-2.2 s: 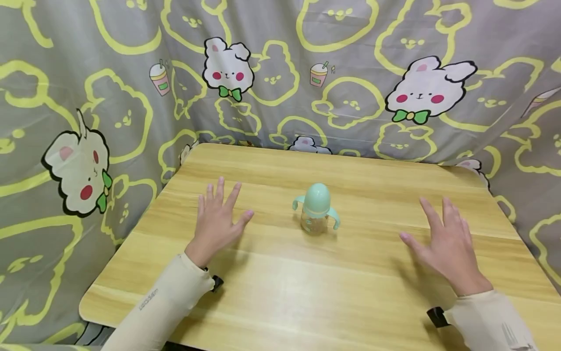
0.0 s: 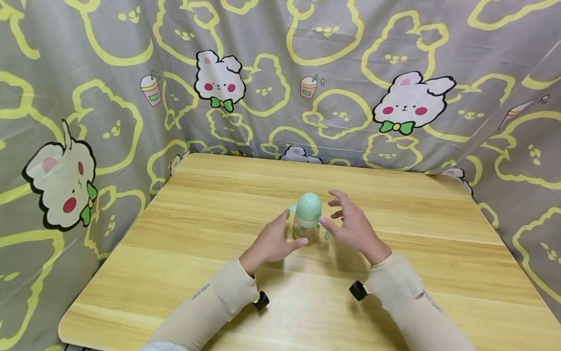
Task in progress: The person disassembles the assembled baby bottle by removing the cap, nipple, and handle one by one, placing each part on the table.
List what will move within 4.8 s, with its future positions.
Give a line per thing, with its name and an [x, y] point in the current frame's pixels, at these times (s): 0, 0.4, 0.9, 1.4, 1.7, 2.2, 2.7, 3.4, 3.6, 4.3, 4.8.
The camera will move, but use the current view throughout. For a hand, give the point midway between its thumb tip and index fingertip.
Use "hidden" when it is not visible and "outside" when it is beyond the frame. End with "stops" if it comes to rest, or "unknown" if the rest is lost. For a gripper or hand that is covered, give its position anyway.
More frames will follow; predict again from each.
mint green bottle cap: [309, 207] [309, 207] [309, 206] [310, 207] [312, 207] [317, 203] [322, 200] [327, 200] [329, 199] [334, 202] [335, 204]
clear baby bottle with handles: [307, 227] [307, 227] [305, 226] [305, 228] [305, 228] [308, 223] [310, 219] [311, 216] [312, 216] [315, 218] [316, 221]
left hand: [299, 224] [306, 225] [310, 225] [313, 226] [314, 226] [315, 219] [318, 217] [316, 218] [317, 218] [322, 220] [322, 224]
right hand: [325, 206] [315, 204] [307, 201] [307, 205] [309, 205] [314, 201] [321, 198] [324, 193] [326, 191] [329, 194] [329, 198]

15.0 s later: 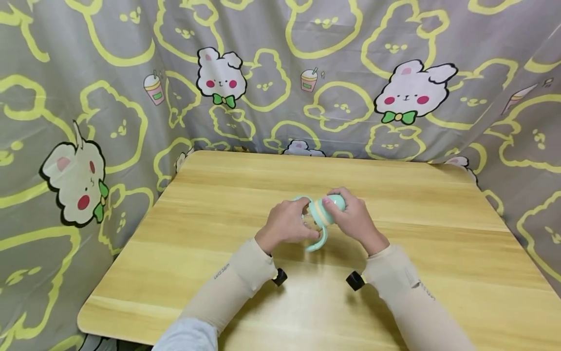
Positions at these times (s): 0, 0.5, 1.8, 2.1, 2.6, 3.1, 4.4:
mint green bottle cap: [333, 205] [332, 205] [335, 203] [336, 204] [334, 205] [333, 209] [352, 196]
clear baby bottle with handles: [312, 217] [311, 216] [314, 214] [313, 215] [311, 216] [312, 219] [299, 222]
right hand: [326, 199] [325, 201] [331, 197] [329, 198] [330, 201] [325, 203] [347, 195]

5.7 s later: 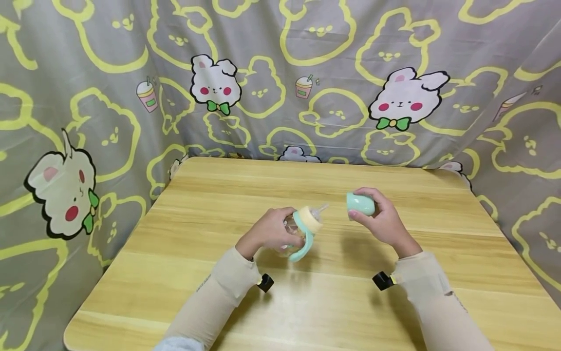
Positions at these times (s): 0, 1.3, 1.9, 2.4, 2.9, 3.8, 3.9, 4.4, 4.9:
mint green bottle cap: [360, 204] [371, 208] [375, 209] [382, 213] [387, 214] [397, 217] [398, 218] [403, 221] [399, 223]
right hand: [355, 204] [367, 205] [371, 206] [378, 209] [385, 209] [398, 213] [399, 213] [402, 217] [398, 220]

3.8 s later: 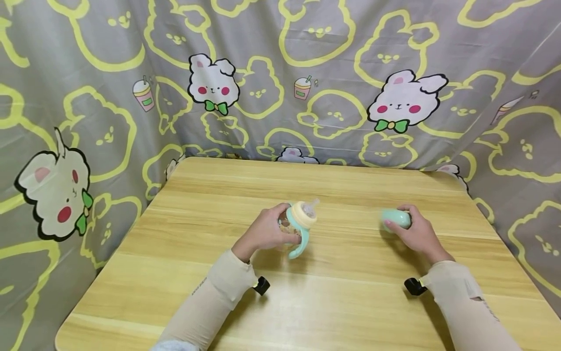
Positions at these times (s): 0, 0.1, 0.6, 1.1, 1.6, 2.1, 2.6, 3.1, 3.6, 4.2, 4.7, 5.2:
clear baby bottle with handles: [295, 222] [294, 223] [295, 222] [295, 222] [294, 223] [293, 223] [294, 224] [297, 223] [300, 225] [303, 224] [304, 225] [307, 227]
left hand: [300, 228] [300, 227] [300, 228] [301, 228] [300, 228] [299, 229] [299, 229] [302, 229] [307, 231] [310, 231] [313, 232] [316, 234]
right hand: [396, 215] [397, 215] [400, 219] [395, 222] [395, 223] [396, 222] [405, 214] [396, 196] [367, 195] [333, 203] [316, 215] [314, 218]

